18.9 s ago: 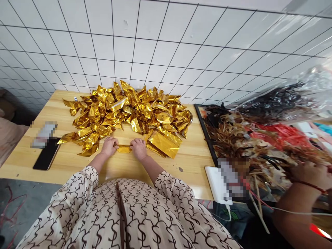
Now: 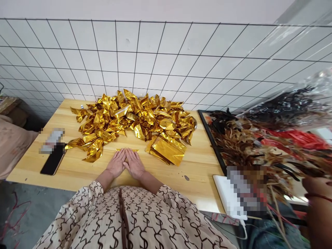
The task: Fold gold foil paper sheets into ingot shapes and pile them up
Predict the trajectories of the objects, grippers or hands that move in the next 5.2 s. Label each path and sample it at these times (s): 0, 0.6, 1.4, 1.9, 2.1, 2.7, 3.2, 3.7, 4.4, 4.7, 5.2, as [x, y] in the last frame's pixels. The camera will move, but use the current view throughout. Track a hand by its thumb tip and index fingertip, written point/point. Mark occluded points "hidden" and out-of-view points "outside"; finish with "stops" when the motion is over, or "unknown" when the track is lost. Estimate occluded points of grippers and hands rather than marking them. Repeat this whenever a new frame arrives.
left hand: [125, 163]/[127, 152] [122, 162]/[121, 151] [129, 162]/[129, 152] [126, 162]/[127, 152] [122, 162]/[122, 151] [120, 156]/[122, 152] [118, 151]/[119, 150] [119, 152]/[119, 153] [120, 155]/[119, 156] stops
right hand: [123, 162]/[124, 150] [131, 161]/[131, 151] [130, 160]/[131, 150] [129, 161]/[129, 151] [131, 160]/[131, 151] [133, 159]/[132, 150] [132, 159]/[132, 149] [132, 159]/[132, 149] [133, 158]/[135, 149] [125, 164]/[125, 152] [131, 159]/[131, 149]

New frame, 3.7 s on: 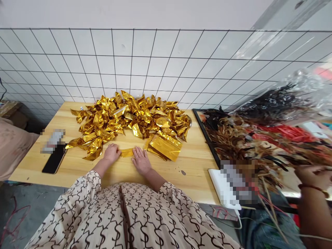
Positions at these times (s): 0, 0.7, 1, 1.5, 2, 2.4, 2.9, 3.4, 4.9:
left hand: [119, 151]/[118, 152] [120, 154]/[119, 155] [120, 154]/[118, 155] [120, 154]/[118, 155] [121, 153]/[118, 153] [120, 151]/[118, 151] [117, 148]/[119, 147] [117, 152]/[119, 150] [129, 163]/[129, 153]
right hand: [131, 157]/[131, 149] [132, 157]/[134, 148] [124, 162]/[124, 151] [130, 158]/[131, 149] [132, 155]/[132, 148] [133, 147]/[135, 143] [132, 148]/[133, 148] [130, 151]/[129, 149] [133, 150]/[129, 148]

